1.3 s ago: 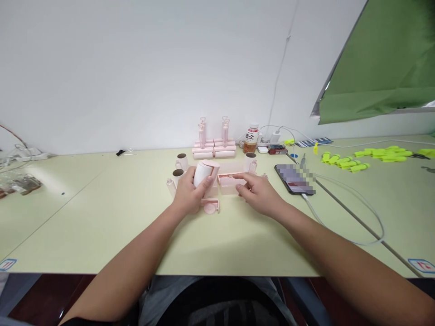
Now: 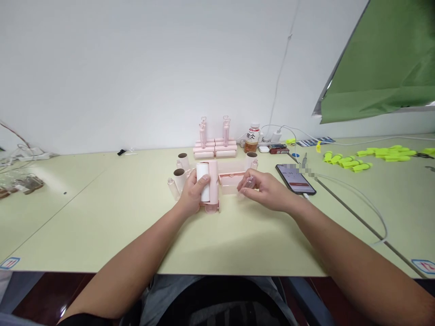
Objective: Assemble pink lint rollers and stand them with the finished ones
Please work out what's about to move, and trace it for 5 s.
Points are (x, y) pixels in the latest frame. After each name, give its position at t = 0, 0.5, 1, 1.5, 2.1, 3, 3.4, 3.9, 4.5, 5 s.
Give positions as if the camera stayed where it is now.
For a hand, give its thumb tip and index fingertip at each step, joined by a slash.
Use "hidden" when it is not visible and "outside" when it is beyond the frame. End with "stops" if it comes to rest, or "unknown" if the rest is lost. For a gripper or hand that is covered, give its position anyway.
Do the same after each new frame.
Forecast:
pink lint roller head with white roll: (207, 182) (214, 190) (215, 191) (214, 192) (215, 192) (204, 183) (204, 184) (208, 186) (209, 188) (210, 190)
clear pink handle with heart loop: (249, 183) (238, 195) (237, 192) (238, 193) (241, 197) (237, 178) (237, 179) (240, 185) (242, 188) (242, 191)
left hand: (209, 175)/(207, 174) (217, 184)/(216, 180) (221, 187)/(217, 181) (220, 187)/(217, 182) (230, 195)/(222, 181) (216, 181)/(210, 176) (215, 182)/(211, 176) (219, 184)/(217, 180) (222, 187)/(218, 183) (221, 189)/(219, 184)
right hand: (242, 190)/(245, 189) (229, 206)/(231, 203) (234, 198)/(227, 189) (239, 191)/(233, 188) (248, 183)/(241, 167) (258, 172)/(261, 174) (255, 175)/(259, 177) (251, 171)/(241, 176) (253, 169)/(253, 179) (255, 171)/(258, 181)

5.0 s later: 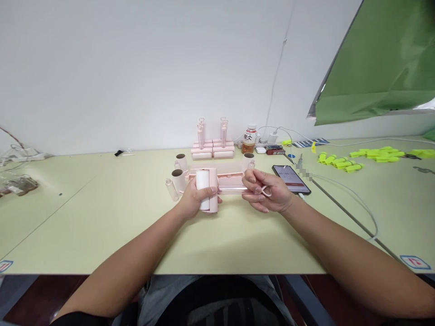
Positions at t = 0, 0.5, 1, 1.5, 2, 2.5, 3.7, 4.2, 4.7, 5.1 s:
pink lint roller head with white roll: (207, 190) (203, 185) (205, 187) (205, 187) (206, 187) (207, 188) (208, 187) (237, 165) (229, 180) (222, 172)
clear pink handle with heart loop: (239, 190) (236, 181) (238, 188) (238, 188) (238, 188) (238, 187) (237, 201) (255, 193) (258, 202) (254, 193)
translucent pink roller cover: (231, 184) (231, 184) (231, 184) (231, 184) (231, 184) (231, 184) (231, 184) (219, 177) (206, 169) (195, 163)
left hand: (219, 189)/(217, 184) (216, 183)/(212, 177) (217, 186)/(217, 179) (216, 185)/(216, 180) (219, 185)/(216, 182) (221, 187)/(215, 180) (214, 172)/(210, 173) unknown
right hand: (252, 171)/(254, 181) (255, 166)/(247, 171) (259, 188)/(234, 170) (252, 183)/(236, 172) (253, 181)/(249, 177) (254, 182)/(252, 178) (238, 202)/(232, 203) (264, 200)/(247, 199) (272, 214)/(260, 208) (261, 200)/(253, 202)

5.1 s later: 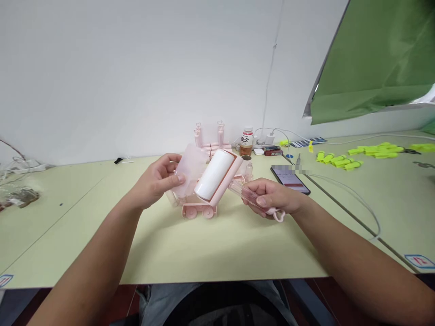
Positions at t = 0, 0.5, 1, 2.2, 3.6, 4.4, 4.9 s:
pink lint roller head with white roll: (219, 177) (215, 181) (212, 188) (229, 153) (179, 150) stops
clear pink handle with heart loop: (251, 197) (249, 201) (244, 203) (242, 179) (176, 137) stops
translucent pink roller cover: (190, 171) (196, 176) (201, 183) (228, 146) (180, 147) stops
left hand: (186, 175)/(186, 162) (195, 183)/(194, 165) (196, 190)/(198, 166) (252, 203)/(251, 211) (176, 122)/(171, 128) (172, 126)/(170, 123) (184, 183)/(173, 183)
right hand: (258, 204)/(251, 206) (250, 205)/(245, 208) (244, 206)/(241, 211) (242, 174)/(233, 184) (239, 184)/(232, 183) (228, 199)/(224, 199) (223, 204)/(220, 204)

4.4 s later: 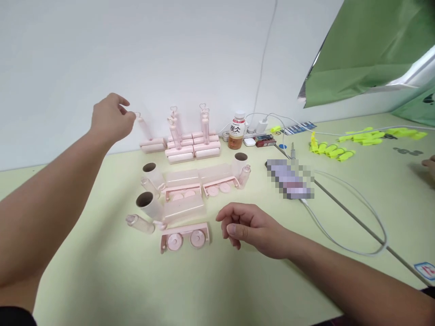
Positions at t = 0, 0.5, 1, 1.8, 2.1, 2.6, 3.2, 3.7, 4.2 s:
white adhesive roll: (151, 206) (150, 210) (231, 218) (238, 212) (236, 216) (225, 254) stops
round pink end cap: (198, 238) (198, 238) (198, 238) (199, 245) (199, 248) (193, 226) (206, 238) (210, 238) (208, 227)
left hand: (133, 114)/(129, 108) (160, 201)/(143, 206) (199, 216)/(186, 229) (196, 247)/(197, 254) (203, 257)/(194, 264) (192, 224)/(189, 219) (210, 246)/(198, 242) (210, 251)/(203, 243) (197, 257)/(203, 230)
right hand: (227, 230)/(219, 224) (218, 234)/(214, 229) (233, 245)/(216, 203) (229, 230)/(226, 212) (228, 234)/(227, 217) (225, 286)/(224, 257) (222, 279)/(221, 252) (220, 277)/(218, 250) (224, 279)/(217, 251)

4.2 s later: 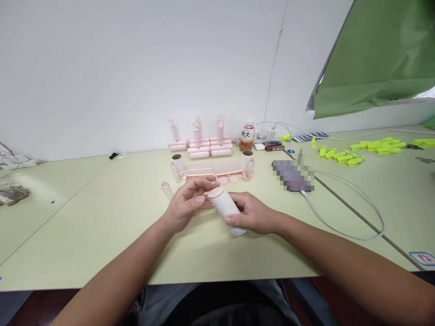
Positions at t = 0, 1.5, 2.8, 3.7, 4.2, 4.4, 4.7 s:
white adhesive roll: (228, 211) (228, 209) (227, 204) (228, 204) (225, 202) (227, 205) (226, 206)
round pink end cap: (215, 192) (218, 191) (214, 191) (214, 191) (206, 190) hidden hidden
left hand: (206, 200)/(212, 188) (211, 208)/(218, 190) (218, 205)/(223, 188) (217, 204)/(223, 187) (215, 201)/(215, 182) (217, 204)/(219, 185) (219, 205)/(219, 187)
right hand: (224, 223)/(221, 213) (224, 221)/(223, 210) (221, 218)/(215, 202) (221, 215)/(217, 204) (284, 153)/(277, 154) unknown

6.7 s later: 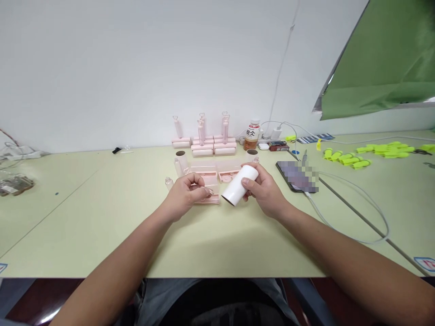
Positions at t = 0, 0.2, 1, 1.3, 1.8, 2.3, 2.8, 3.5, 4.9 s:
white adhesive roll: (240, 185) (238, 186) (233, 188) (233, 189) (228, 193) (226, 203) (227, 200) (241, 195) (225, 201)
round pink end cap: (208, 192) (206, 188) (210, 187) (210, 186) (208, 185) (213, 187) (217, 182) hidden hidden
pink roller frame: (206, 199) (206, 199) (206, 199) (206, 199) (206, 199) hidden hidden (209, 198) (208, 190)
left hand: (213, 191)/(202, 188) (210, 187)/(197, 191) (213, 188)/(200, 192) (216, 191)/(203, 194) (213, 191)/(203, 195) (216, 198)/(204, 196) (220, 199)/(223, 180) (202, 195)/(208, 190) (214, 183)/(213, 185)
right hand: (240, 178)/(242, 169) (239, 180)/(246, 174) (237, 184)/(243, 181) (236, 185)/(240, 182) (233, 192)/(224, 193) (229, 208)/(222, 208) (229, 202)/(221, 200) (248, 190)/(227, 192) (234, 178)/(207, 198)

